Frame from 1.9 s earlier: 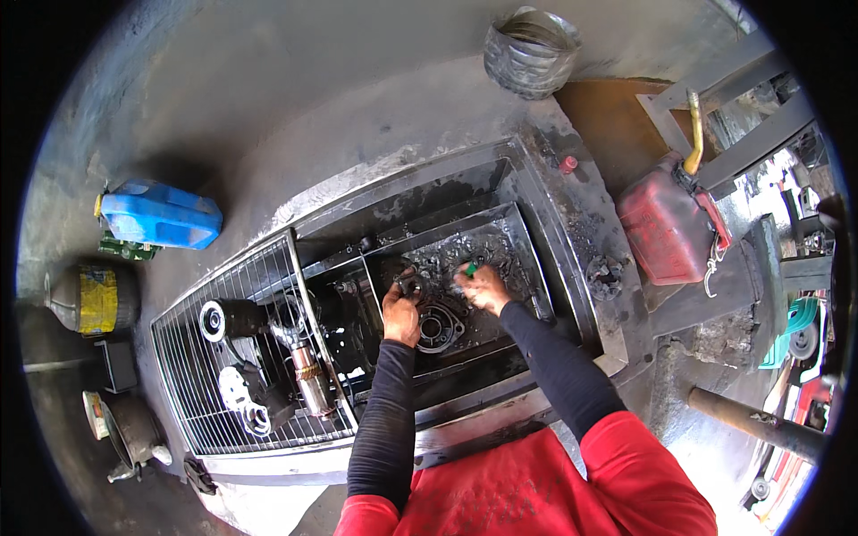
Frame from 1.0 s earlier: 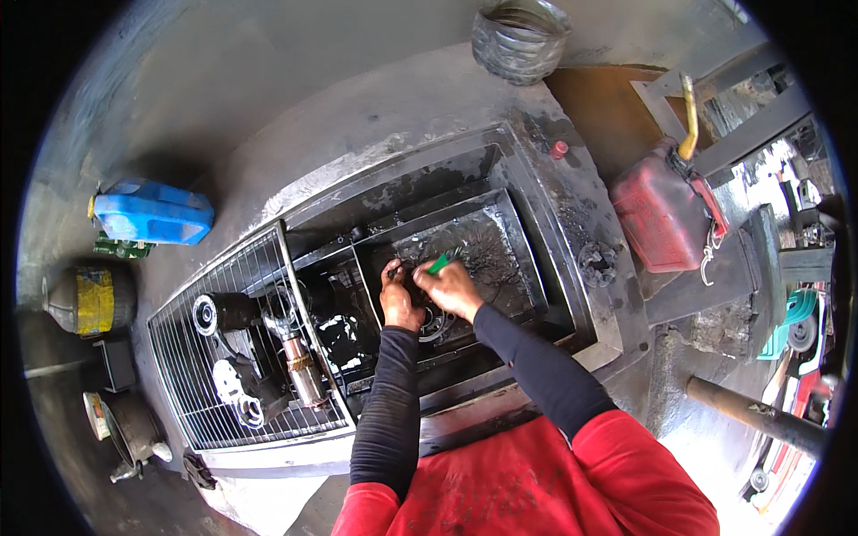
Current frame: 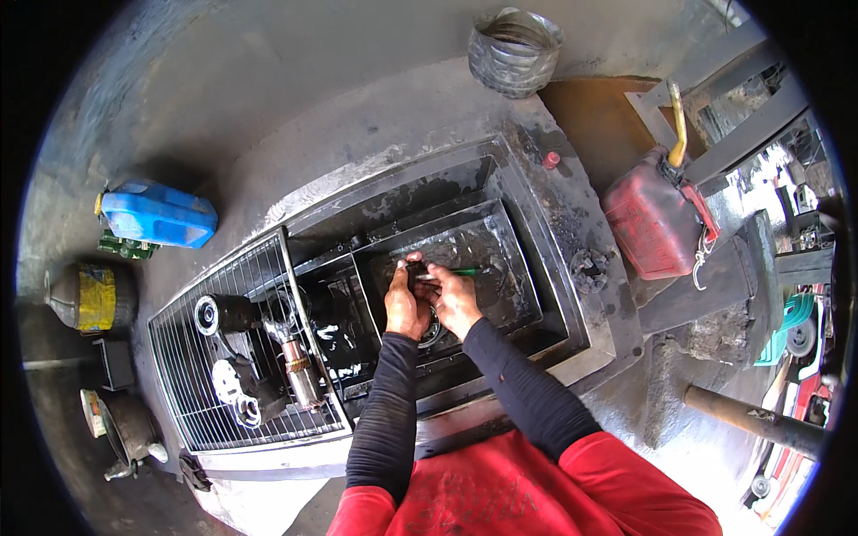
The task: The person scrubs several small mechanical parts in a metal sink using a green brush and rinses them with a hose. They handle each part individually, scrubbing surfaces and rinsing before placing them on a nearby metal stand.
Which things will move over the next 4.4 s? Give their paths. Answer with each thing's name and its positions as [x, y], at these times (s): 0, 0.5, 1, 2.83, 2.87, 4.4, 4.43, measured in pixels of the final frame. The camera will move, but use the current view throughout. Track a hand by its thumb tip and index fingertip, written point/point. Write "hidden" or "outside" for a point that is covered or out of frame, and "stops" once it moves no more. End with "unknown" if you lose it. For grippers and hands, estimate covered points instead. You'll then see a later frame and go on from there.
green-handled brush: [453, 273] [455, 270] [465, 260] [458, 272] [457, 268] hidden hidden
small dark round metal part: [418, 277] [419, 281] [403, 286] [397, 288] [399, 284] hidden hidden
left hand: [398, 268]/[417, 261] [399, 271]/[413, 265] [409, 280]/[404, 273] [404, 282]/[398, 279] [405, 281]/[398, 279] [428, 252]/[445, 230] [436, 252]/[450, 230]
right hand: [431, 269]/[428, 269] [429, 270]/[427, 275] [460, 261]/[464, 262] [448, 263]/[452, 266] [442, 272]/[446, 276] [477, 231]/[502, 216] [469, 234]/[497, 218]

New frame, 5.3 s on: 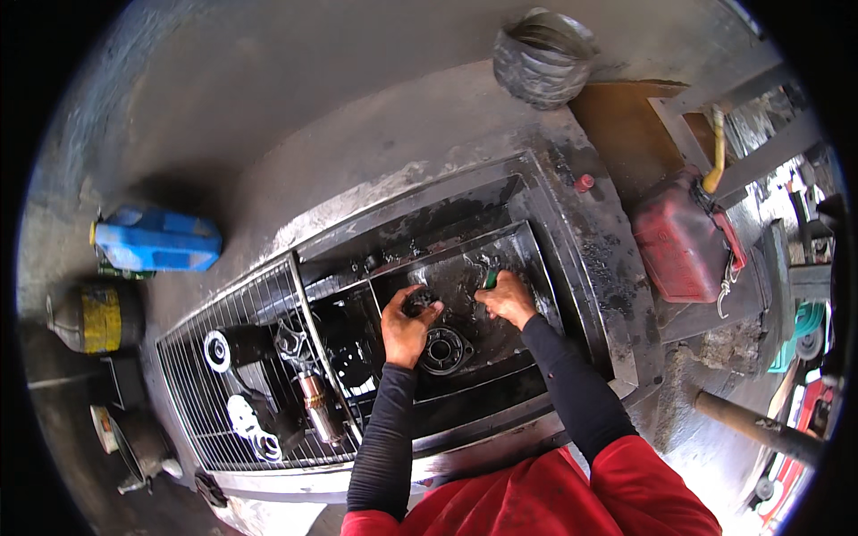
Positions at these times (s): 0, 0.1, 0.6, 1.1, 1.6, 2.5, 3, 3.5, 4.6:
green-handled brush: [489, 280] [502, 268] [479, 271] [476, 279] [489, 284] [461, 297] [469, 288] [490, 300] [461, 305]
small dark round metal part: [418, 303] [423, 305] [432, 307] [433, 312] [437, 315] [441, 317] [446, 319] stops
left hand: [440, 306]/[425, 290] [444, 307]/[427, 293] [450, 313]/[435, 299] [453, 320]/[435, 302] [463, 324]/[439, 305] [469, 337]/[439, 318] [475, 332]/[451, 314] [480, 338]/[458, 314] [480, 339]/[456, 317]
right hand: [476, 290]/[488, 295] [486, 272]/[495, 278] [463, 278]/[463, 283] [460, 295]/[462, 296] [478, 285]/[485, 287] [461, 299]/[462, 299] [461, 296]/[463, 296] [484, 303]/[484, 296] [455, 320]/[453, 309]

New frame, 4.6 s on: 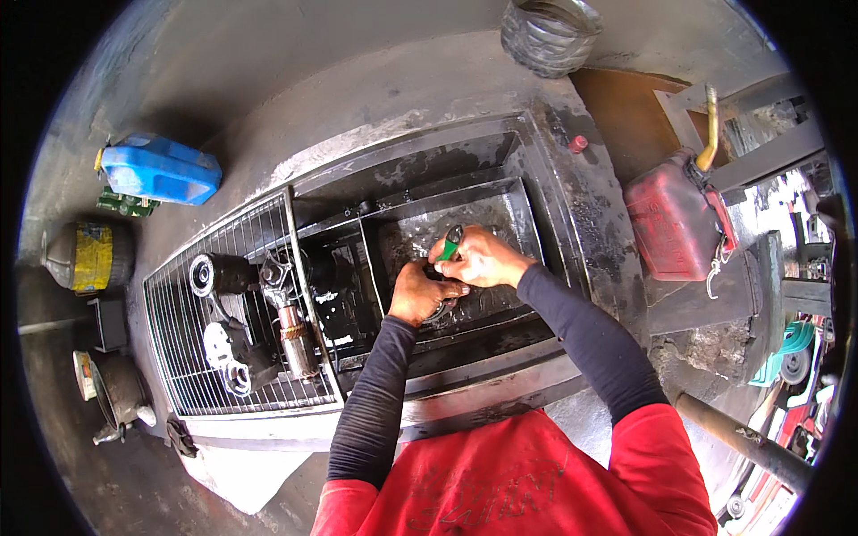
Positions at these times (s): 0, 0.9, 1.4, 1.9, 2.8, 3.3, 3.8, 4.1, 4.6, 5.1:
green-handled brush: [448, 251] [472, 233] [473, 227] [480, 236] [460, 226] [472, 248] [472, 245] [470, 222] [475, 247] [477, 228]
left hand: [464, 288]/[443, 267] [458, 289]/[434, 262] [456, 283]/[432, 264] [453, 278]/[431, 261] [450, 277]/[435, 258] [451, 283]/[428, 259] [443, 282]/[420, 258] [448, 283]/[437, 264] [449, 274]/[436, 256] [441, 276]/[430, 259]
right hand: [441, 264]/[440, 255] [462, 243]/[465, 242] [448, 230]/[459, 249] [464, 246]/[466, 249] [447, 233]/[454, 236] [459, 253]/[464, 251] [456, 249]/[466, 252] [441, 229]/[456, 243] [459, 246]/[464, 246] [458, 230]/[467, 237]

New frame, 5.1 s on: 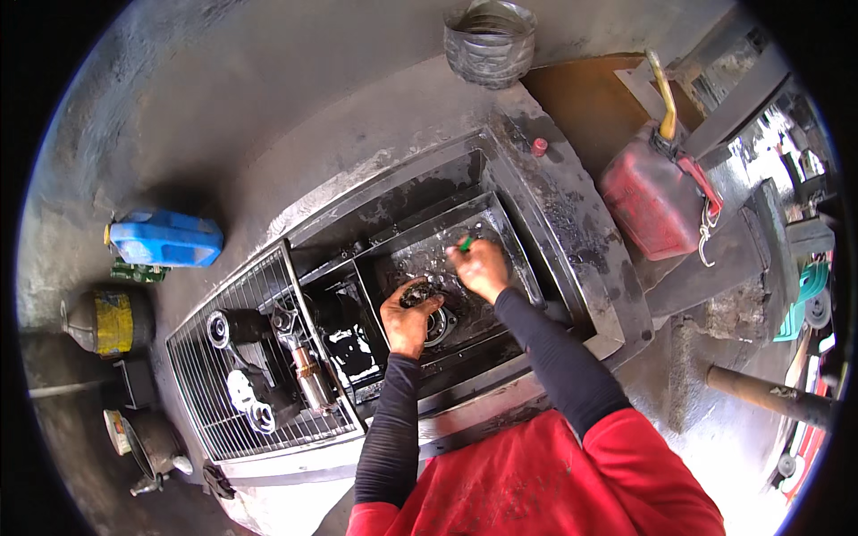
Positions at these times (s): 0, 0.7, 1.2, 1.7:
green-handled brush: [464, 248] [462, 268] stops
left hand: [437, 300]/[425, 285] [392, 282]/[400, 278] [385, 280]/[400, 277] [391, 269]/[411, 269]
right hand: [446, 253]/[456, 258] [447, 270]/[456, 275] [447, 274]/[451, 276] [438, 268]/[431, 265]

